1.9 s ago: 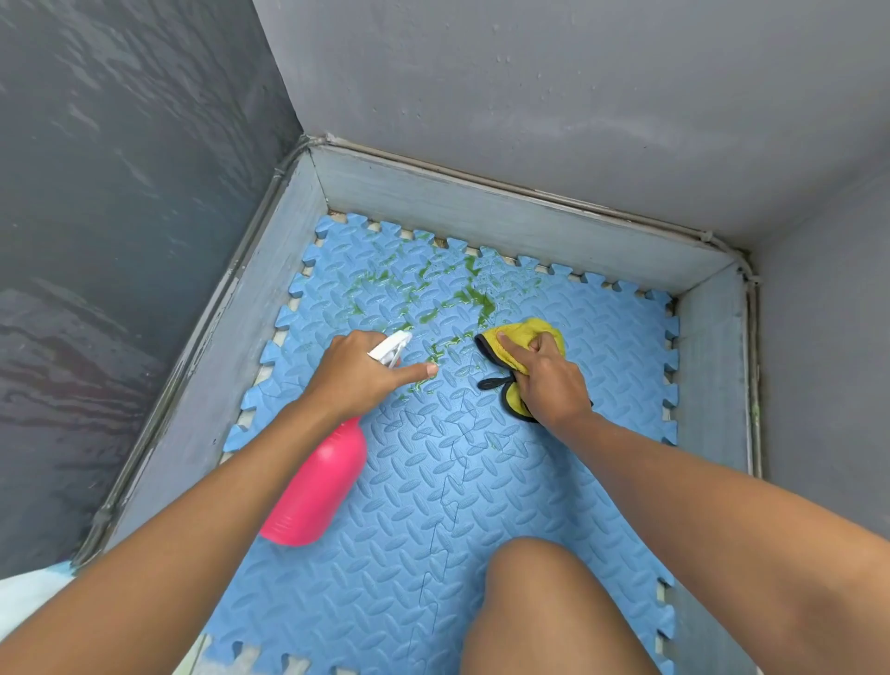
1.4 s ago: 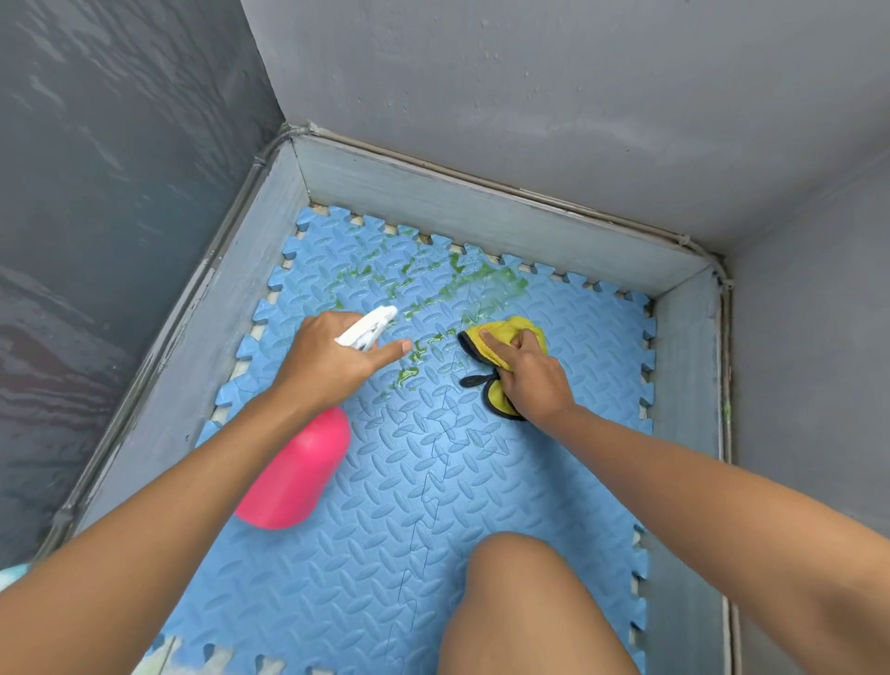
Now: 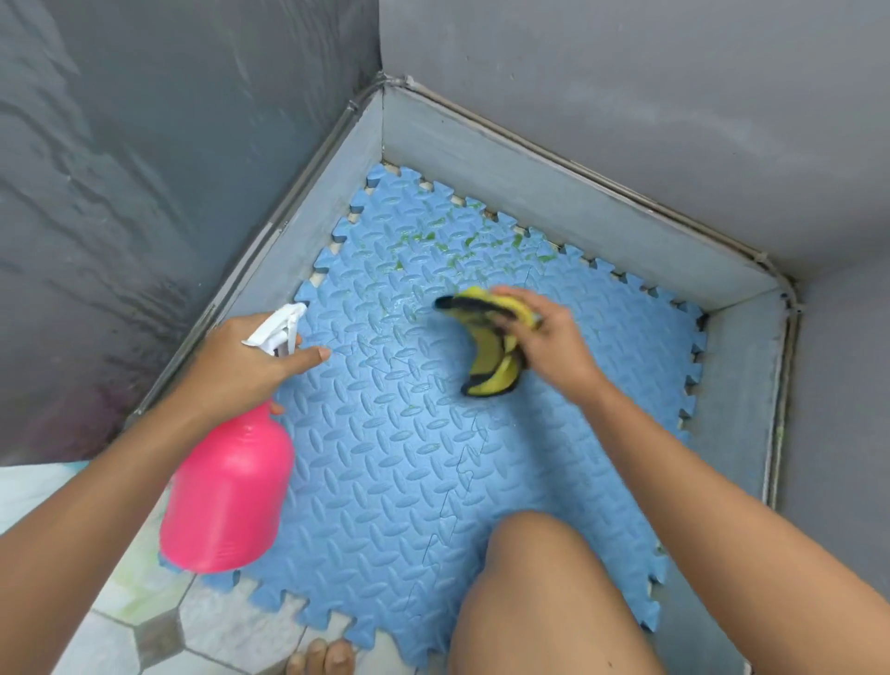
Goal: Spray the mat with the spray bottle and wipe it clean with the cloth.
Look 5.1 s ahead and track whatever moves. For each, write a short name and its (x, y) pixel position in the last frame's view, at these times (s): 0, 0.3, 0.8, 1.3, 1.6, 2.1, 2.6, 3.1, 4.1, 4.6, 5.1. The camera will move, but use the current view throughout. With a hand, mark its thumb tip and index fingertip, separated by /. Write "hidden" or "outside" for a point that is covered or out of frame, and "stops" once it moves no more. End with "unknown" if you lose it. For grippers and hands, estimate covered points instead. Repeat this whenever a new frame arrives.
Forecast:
pink spray bottle: (235, 466) (241, 469) (238, 469) (240, 469) (236, 469) (245, 475) (244, 489) (234, 507) (250, 461) (254, 426) (259, 423)
yellow and black cloth: (489, 338) (541, 304) (383, 282) (491, 247) (393, 400) (519, 283) (525, 255) (525, 256) (444, 333) (353, 349) (383, 200)
left hand: (330, 354)/(303, 349) (348, 359)/(311, 362) (331, 349)/(301, 349) (329, 346)/(302, 349) (320, 343)/(296, 339) (348, 342)/(309, 368) (375, 398)/(328, 399) (376, 425)/(318, 410) (347, 334)/(310, 343) (344, 292)/(303, 320) (335, 290)/(299, 316)
right hand: (498, 320)/(494, 293) (531, 334)/(548, 288) (378, 310)/(382, 282) (469, 263)/(485, 251) (411, 423)/(397, 405) (515, 303)/(520, 279) (522, 269)/(532, 248) (519, 271)/(527, 250) (448, 364)/(442, 337) (375, 378)/(356, 355) (384, 228)/(388, 219)

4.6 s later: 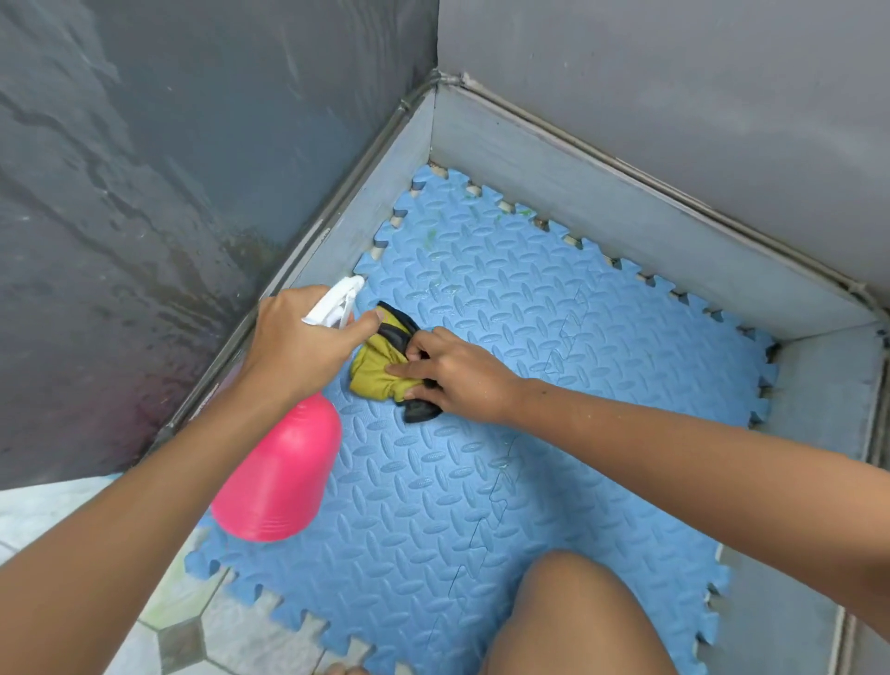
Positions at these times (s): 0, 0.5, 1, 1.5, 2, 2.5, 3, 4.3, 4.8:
yellow and black cloth: (388, 362) (428, 206) (557, 237) (483, 394) (585, 258) (372, 364) (455, 244) (388, 409) (518, 308)
left hand: (383, 308)/(339, 334) (375, 305)/(335, 330) (365, 304)/(322, 327) (375, 308)/(352, 320) (366, 317)/(340, 332) (363, 320)/(334, 335) (369, 318)/(336, 336) (369, 322)/(330, 337) (368, 319)/(346, 334)
right hand: (409, 394)/(391, 368) (426, 236)/(432, 226) (568, 255)/(569, 245) (501, 433)/(486, 408) (579, 276)/(587, 264) (402, 392)/(384, 376) (448, 280)/(449, 272) (397, 447)/(380, 416) (500, 335)/(513, 313)

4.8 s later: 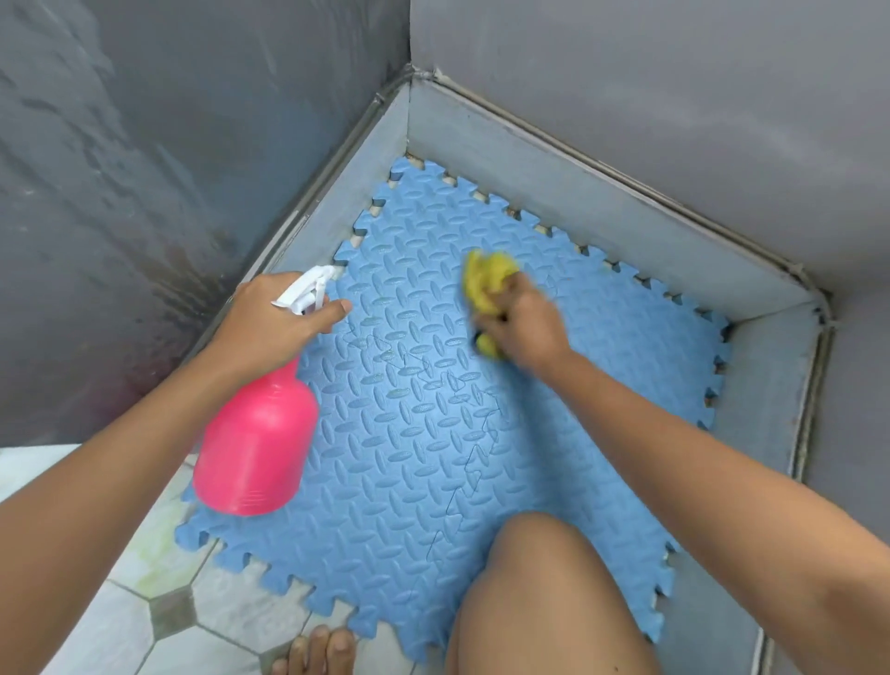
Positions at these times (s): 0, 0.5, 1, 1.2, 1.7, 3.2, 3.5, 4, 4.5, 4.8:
pink spray bottle: (263, 425) (289, 444) (320, 428) (329, 423) (306, 407) (283, 404) (279, 404) (287, 403) (293, 411) (295, 408)
yellow and black cloth: (489, 292) (590, 270) (648, 304) (654, 302) (585, 296) (452, 303) (399, 339) (475, 355) (618, 275) (572, 258)
left hand: (346, 302)/(326, 316) (414, 349)/(370, 354) (448, 340)/(404, 343) (454, 344)/(416, 354) (417, 306)/(386, 324) (354, 277)/(342, 292) (346, 276)/(345, 278) (369, 277)/(356, 292) (397, 297)/(376, 323) (385, 284)/(345, 304)
right hand: (474, 318)/(486, 297) (580, 289)/(586, 274) (644, 317)/(653, 304) (649, 309)/(659, 301) (566, 310)/(575, 297) (446, 320)/(460, 295) (416, 343)/(416, 321) (490, 372)/(493, 360) (630, 284)/(637, 283) (566, 263)/(587, 259)

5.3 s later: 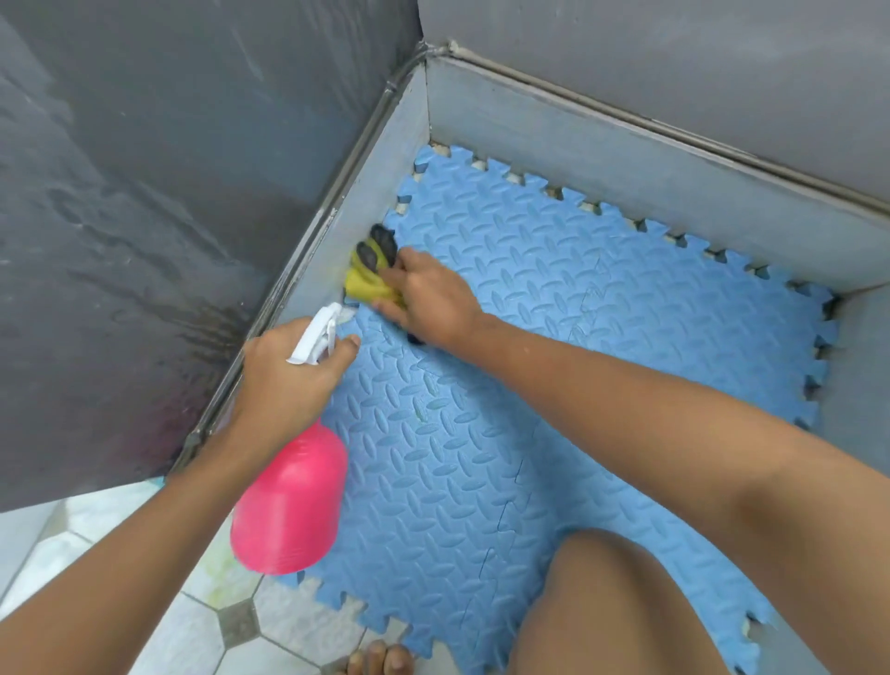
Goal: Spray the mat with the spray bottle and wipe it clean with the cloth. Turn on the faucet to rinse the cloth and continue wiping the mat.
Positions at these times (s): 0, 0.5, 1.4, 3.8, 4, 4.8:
pink spray bottle: (295, 479) (287, 478) (282, 488) hidden outside outside
yellow and black cloth: (374, 274) (516, 189) (555, 246) (299, 485) (313, 486) outside
right hand: (378, 304)/(389, 284) (518, 203)/(531, 199) (542, 266)/(557, 258) (313, 508)/(307, 469) (326, 504)/(316, 471) outside

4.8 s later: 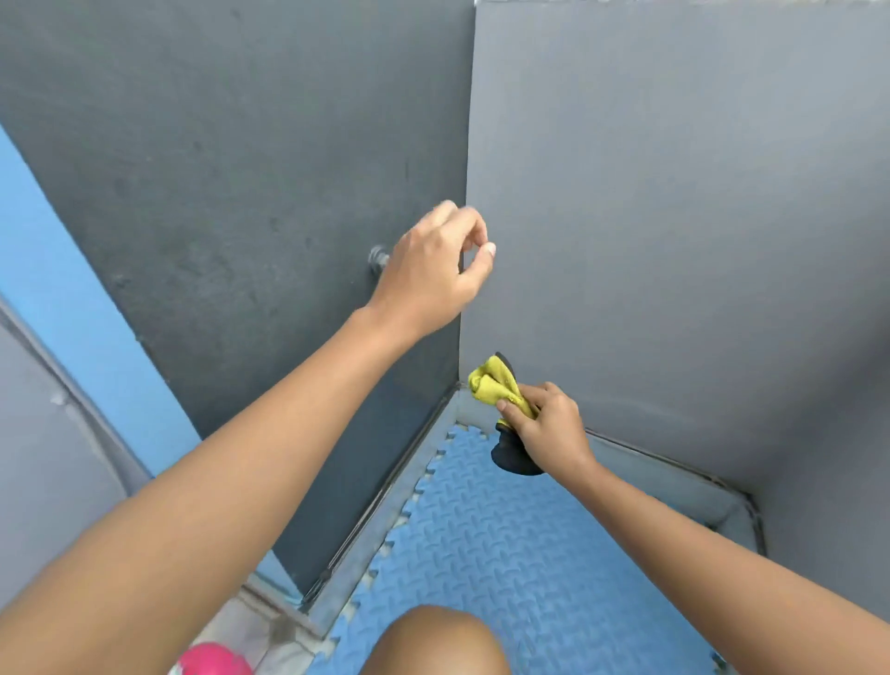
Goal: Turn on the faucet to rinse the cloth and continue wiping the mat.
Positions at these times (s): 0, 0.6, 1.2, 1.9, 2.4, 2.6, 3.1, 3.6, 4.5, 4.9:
yellow and black cloth: (503, 406) (479, 380) (507, 377) (491, 369) (485, 374) (487, 371) (496, 367) (517, 454) outside (526, 575)
blue faucet handle: hidden (404, 258) (411, 262) hidden hidden hidden hidden (438, 249) hidden hidden
left hand: (488, 248)/(475, 249) (438, 226)/(410, 246) (479, 234)/(431, 262) (485, 233)/(440, 264) (487, 228)/(445, 264) (483, 228)/(452, 265) (471, 224)/(464, 234) (538, 363)/(533, 347) (371, 633)/(373, 601) (380, 625)/(375, 598)
right hand: (503, 401)/(501, 406) (477, 368)/(477, 382) (501, 362)/(500, 379) (486, 355)/(485, 368) (481, 359)/(481, 372) (482, 356)/(482, 367) (492, 352)/(493, 368) (510, 440)/(510, 432) outside/(535, 673) (529, 596)/(525, 566)

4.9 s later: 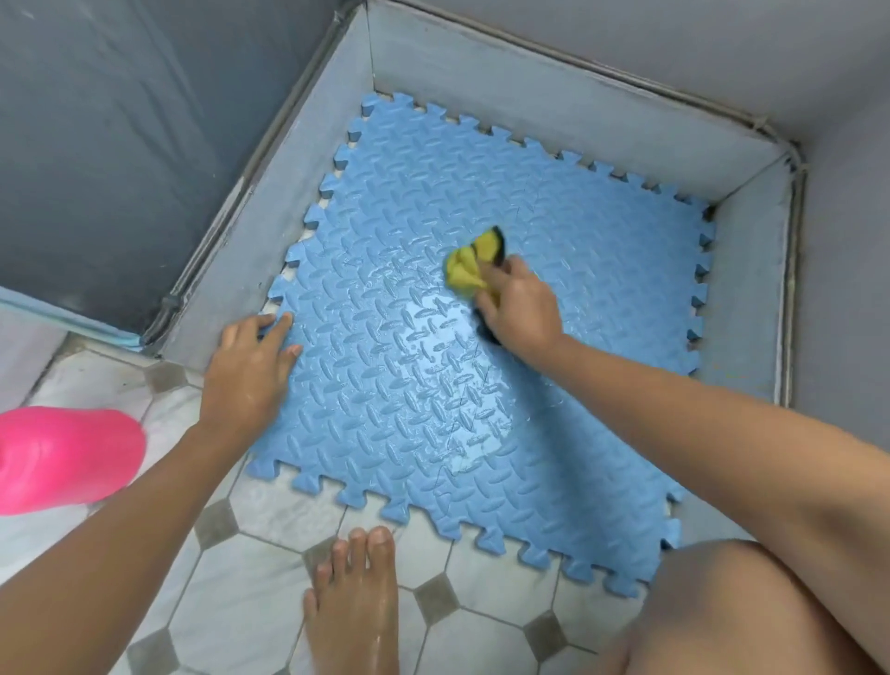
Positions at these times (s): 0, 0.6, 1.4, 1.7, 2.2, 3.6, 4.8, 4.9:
yellow and black cloth: (476, 271) (592, 295) (579, 313) (447, 402) (662, 202) (355, 147) (364, 329) (385, 235)
left hand: (291, 347)/(280, 320) (315, 331)/(281, 328) (327, 341)/(306, 315) (328, 340)/(305, 315) (326, 341)/(306, 317) (325, 344)/(306, 319) (235, 405)/(234, 402) (231, 402)/(233, 405)
right hand: (479, 293)/(475, 262) (593, 324)/(604, 303) (583, 347)/(584, 315) (463, 411)/(447, 388) (649, 193)/(668, 206) (344, 168)/(360, 154) (383, 332)/(367, 307) (401, 244)/(403, 225)

